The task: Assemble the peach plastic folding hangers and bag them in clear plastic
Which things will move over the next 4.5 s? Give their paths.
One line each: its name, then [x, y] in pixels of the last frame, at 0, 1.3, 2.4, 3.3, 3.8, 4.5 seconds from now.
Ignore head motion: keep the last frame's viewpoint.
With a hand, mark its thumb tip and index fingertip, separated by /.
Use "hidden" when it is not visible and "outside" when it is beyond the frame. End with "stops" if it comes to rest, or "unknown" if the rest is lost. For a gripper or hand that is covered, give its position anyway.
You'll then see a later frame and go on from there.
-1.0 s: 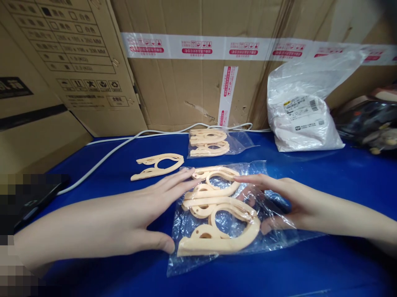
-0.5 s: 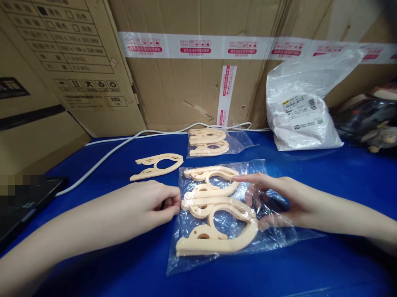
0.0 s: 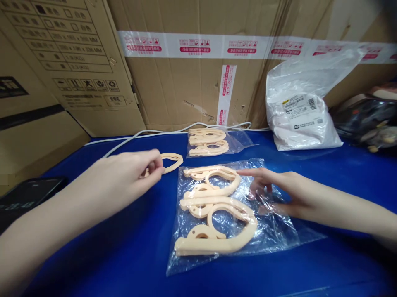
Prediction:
peach plastic folding hanger: [163, 163] [236, 204] [292, 164] [295, 187] [250, 196] [224, 193]
left hand: [168, 172]/[160, 174] [235, 224]/[242, 169] [171, 203]/[174, 156] [177, 182]/[172, 154] [212, 232]/[215, 175] [210, 222]/[212, 171]
right hand: [261, 204]/[237, 173] [257, 232]/[248, 179] [297, 174]/[282, 133] [311, 199]/[278, 157] [269, 217]/[243, 163] [256, 198]/[240, 159]

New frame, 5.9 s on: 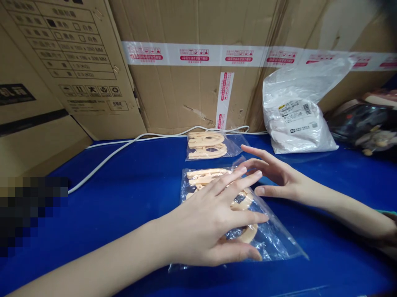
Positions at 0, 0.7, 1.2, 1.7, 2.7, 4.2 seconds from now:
clear plastic bag of peach hangers: [233, 216] [221, 203] [216, 204] [207, 174] [205, 138] [208, 141]
left hand: [263, 265]/[266, 220] [266, 263]/[262, 245] [260, 249]/[253, 242] [235, 195]/[241, 183] [218, 139]/[220, 136] [225, 160]/[226, 140]
right hand: [255, 190]/[241, 147] [243, 200]/[222, 176] [259, 140]/[249, 134] [236, 140]/[230, 132] unknown

